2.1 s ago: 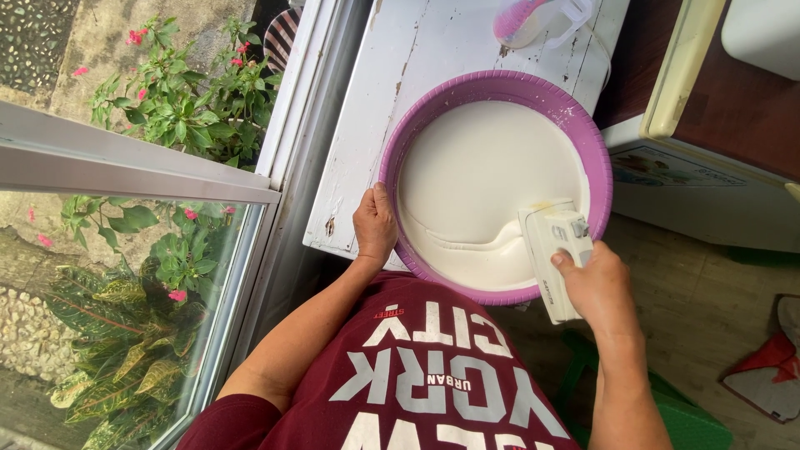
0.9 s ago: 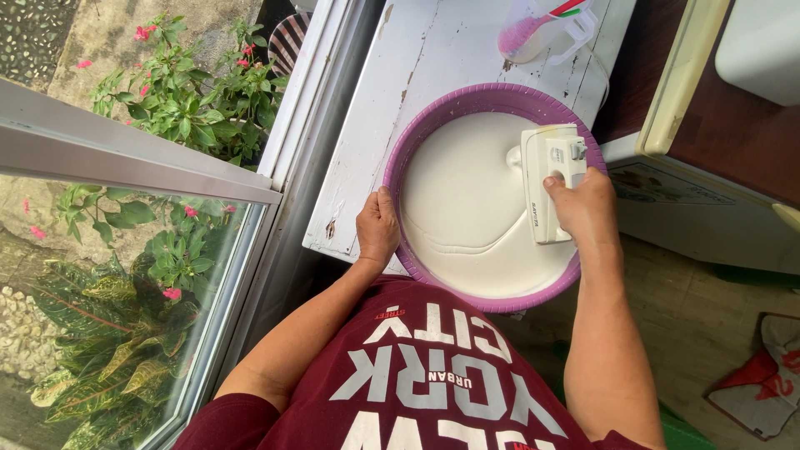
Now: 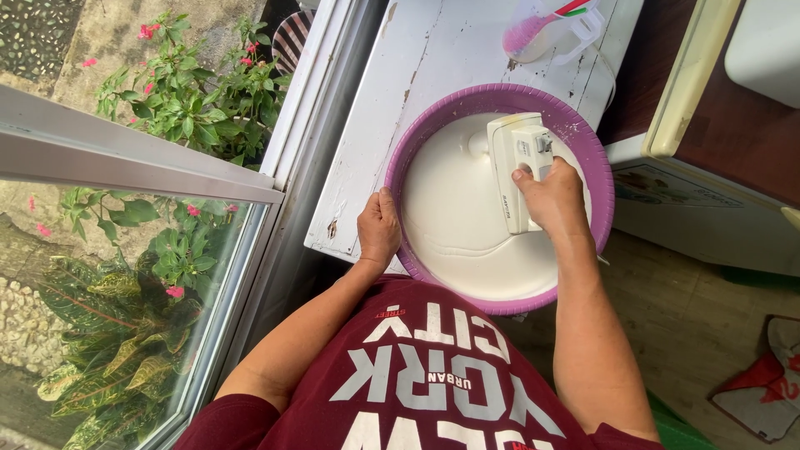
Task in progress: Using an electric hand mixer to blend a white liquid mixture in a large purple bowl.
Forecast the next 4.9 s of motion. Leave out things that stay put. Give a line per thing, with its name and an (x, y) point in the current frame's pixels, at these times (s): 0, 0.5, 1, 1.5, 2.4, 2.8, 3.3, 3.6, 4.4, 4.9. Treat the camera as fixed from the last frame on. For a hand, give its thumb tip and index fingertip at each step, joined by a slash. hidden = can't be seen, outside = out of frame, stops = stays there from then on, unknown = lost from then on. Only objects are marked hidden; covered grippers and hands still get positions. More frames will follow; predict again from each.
white electric hand mixer: (521, 171) (505, 172) (490, 178) (480, 187) (471, 202) (467, 211) (470, 227) (472, 236) (492, 262) (512, 273)
right hand: (518, 171)/(532, 174) (507, 179)/(521, 181) (493, 186)/(508, 186) (482, 192)/(498, 190) (472, 208)/(488, 207) (469, 217)/(484, 216) (471, 235)/(486, 232) (474, 242)/(488, 237) (493, 272)/(508, 267) (507, 279)/(525, 275)

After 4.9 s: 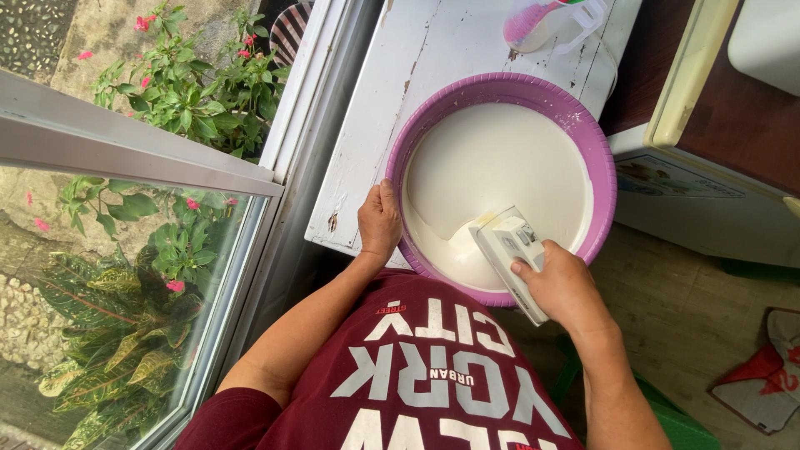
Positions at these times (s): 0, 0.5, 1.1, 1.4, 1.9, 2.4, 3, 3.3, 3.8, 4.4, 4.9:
white electric hand mixer: (515, 262) (537, 270) (553, 238) (545, 211) (533, 181) (526, 167) (516, 163) (506, 163) (494, 167) (479, 178) (472, 190)
right hand: (510, 268)/(528, 265) (532, 271)/(552, 269) (550, 238)/(568, 242) (543, 214)/(561, 215) (530, 182)/(547, 183) (524, 171)/(542, 172) (515, 167)/(533, 169) (508, 170)/(525, 170) (494, 173)/(511, 173) (483, 185)/(499, 183) (473, 198)/(491, 195)

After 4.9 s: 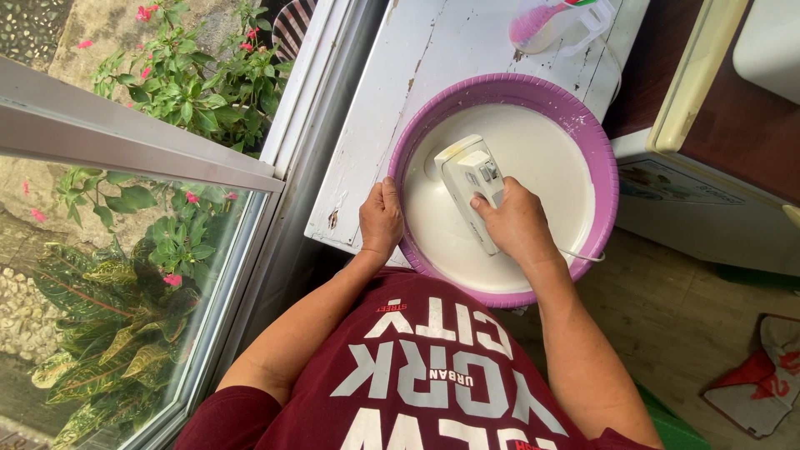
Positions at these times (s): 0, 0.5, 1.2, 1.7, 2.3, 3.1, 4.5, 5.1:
white electric hand mixer: (475, 191) (470, 208) (469, 234) (478, 253) (497, 268) (531, 279) (582, 219) (566, 186)
right hand: (476, 200)/(494, 197) (472, 215)/(489, 213) (470, 244)/(489, 236) (476, 263)/(493, 256) (495, 275)/(514, 272) (528, 282)/(547, 279) (581, 218)/(601, 226) (562, 187)/(584, 190)

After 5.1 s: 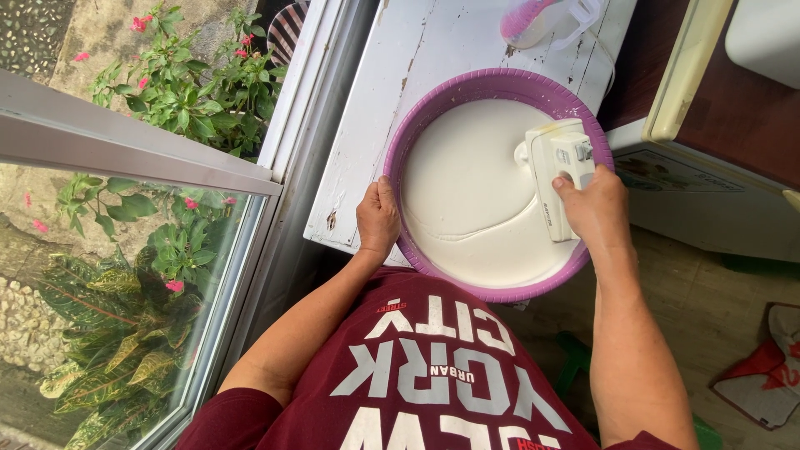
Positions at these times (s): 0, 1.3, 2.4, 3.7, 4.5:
white electric hand mixer: (561, 179) (489, 162) (461, 191) (484, 250) (528, 275)
right hand: (558, 180)/(580, 183) (489, 164)/(504, 162) (465, 198)/(480, 195) (481, 259)/(500, 252) (524, 279)/(544, 276)

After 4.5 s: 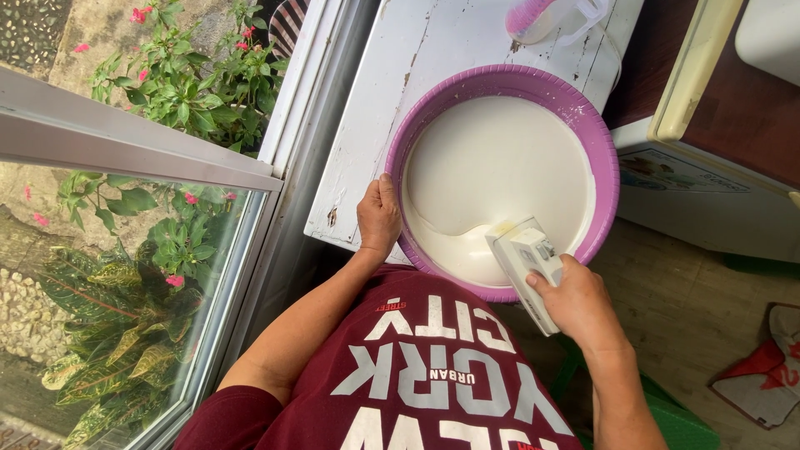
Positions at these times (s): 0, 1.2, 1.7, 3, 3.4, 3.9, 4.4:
white electric hand mixer: (530, 274) (579, 193) (549, 164) (487, 172) (473, 192) (471, 225) (499, 259)
right hand: (526, 278)/(546, 275) (577, 191)/(600, 196) (546, 164)/(564, 165) (490, 177)/(504, 176) (476, 199)/(491, 198) (474, 234)/(490, 229) (497, 269)/(515, 263)

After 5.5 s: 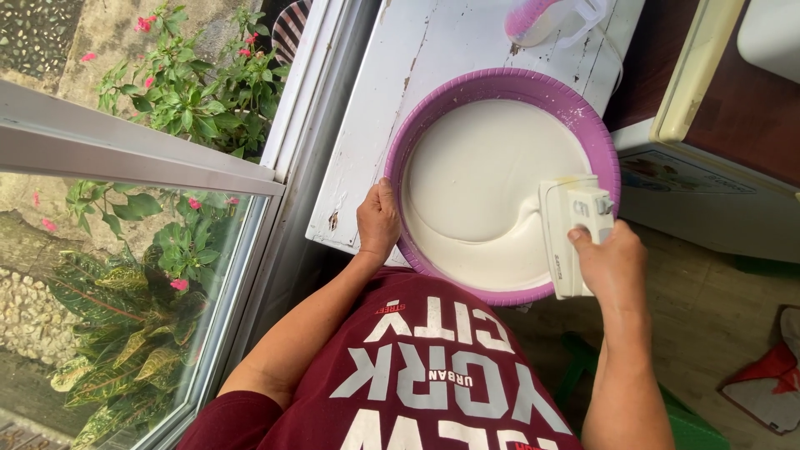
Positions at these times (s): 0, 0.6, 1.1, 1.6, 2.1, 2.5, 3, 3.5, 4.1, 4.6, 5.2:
white electric hand mixer: (576, 234) (581, 187) (549, 161) (519, 155) (489, 156) (474, 166) (464, 181) (460, 204) (475, 244) (497, 264) (542, 279)
right hand: (571, 234)/(594, 239) (577, 186)/(598, 189) (548, 160)/(568, 160) (520, 158)/(537, 155) (489, 158)/(509, 157) (475, 170)/(494, 168) (466, 188)/(483, 183) (465, 215)/(482, 208) (476, 253)/(494, 244) (496, 276)/(513, 268) (539, 286)/(556, 277)

